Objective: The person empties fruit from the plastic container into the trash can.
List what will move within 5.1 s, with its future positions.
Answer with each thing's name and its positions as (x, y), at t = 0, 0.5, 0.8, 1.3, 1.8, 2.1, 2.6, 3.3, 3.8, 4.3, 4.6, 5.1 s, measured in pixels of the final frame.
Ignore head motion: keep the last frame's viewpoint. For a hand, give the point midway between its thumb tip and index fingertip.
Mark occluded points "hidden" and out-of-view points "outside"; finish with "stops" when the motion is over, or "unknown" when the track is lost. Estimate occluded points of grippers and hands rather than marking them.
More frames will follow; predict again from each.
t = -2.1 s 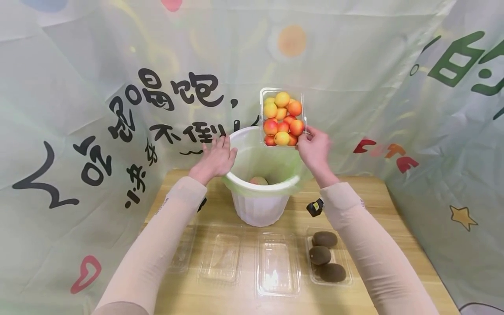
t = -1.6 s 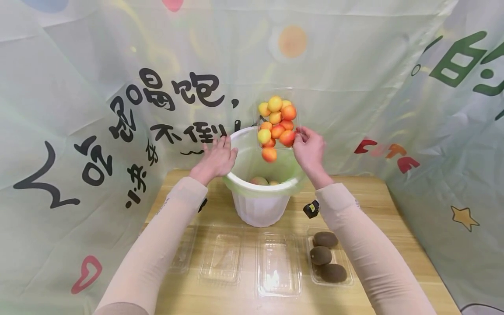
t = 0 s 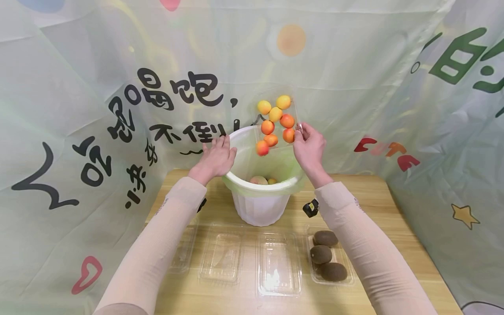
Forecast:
pile of yellow and orange fruit: (276, 122) (275, 120) (275, 117) (273, 119) (275, 119) (275, 124) (277, 129) (277, 129) (274, 132) (275, 130) (276, 131) (274, 136)

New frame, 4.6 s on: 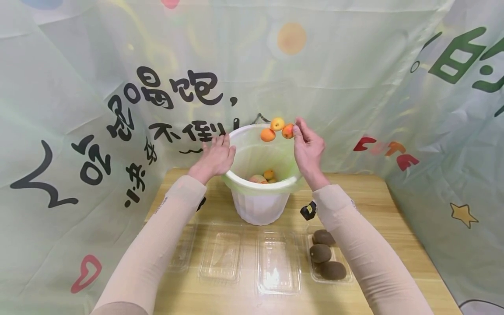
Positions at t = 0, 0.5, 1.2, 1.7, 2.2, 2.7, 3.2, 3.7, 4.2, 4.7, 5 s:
clear plastic container: (271, 113) (271, 114) (273, 113) (274, 112) (275, 112) (275, 112) (297, 109) (329, 118) (338, 138) (337, 155) (328, 168)
pile of yellow and orange fruit: (276, 130) (274, 135) (263, 178) stops
right hand: (301, 121) (301, 122) (304, 121) (305, 121) (305, 121) (304, 119) (326, 117) (349, 132) (356, 151) (357, 167) (352, 177)

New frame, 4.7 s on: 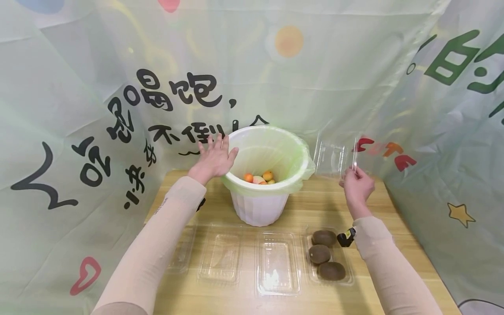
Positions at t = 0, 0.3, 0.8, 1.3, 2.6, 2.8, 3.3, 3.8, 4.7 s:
clear plastic container: (335, 156) (327, 169) (313, 192) (310, 200) stops
right hand: (355, 168) (350, 178) (338, 193) (334, 201) (343, 214) (349, 222) (350, 241) (343, 253) (344, 254)

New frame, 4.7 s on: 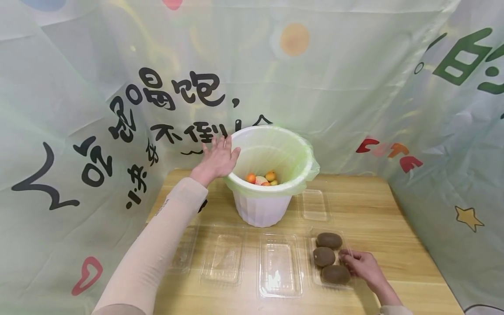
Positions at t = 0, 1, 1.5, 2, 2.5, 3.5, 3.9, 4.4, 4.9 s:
clear plastic container: (332, 259) (344, 215) (347, 189) (341, 163) (322, 145) (286, 127) (281, 127) stops
three brown kiwis: (330, 258) (343, 215) (346, 187) (339, 162) (321, 144) (284, 129) (280, 129) stops
right hand: (347, 257) (361, 217) (363, 192) (365, 169) (346, 150) (306, 133) (299, 127) (299, 123) (301, 119)

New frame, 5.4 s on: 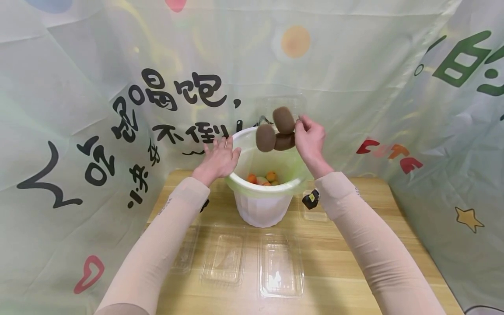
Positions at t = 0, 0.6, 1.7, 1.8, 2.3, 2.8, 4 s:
clear plastic container: (279, 123) (281, 122) (282, 119) (282, 119) (291, 119) (328, 124) (341, 198)
right hand: (303, 117) (306, 116) (309, 112) (309, 112) (317, 112) (353, 120) (364, 195)

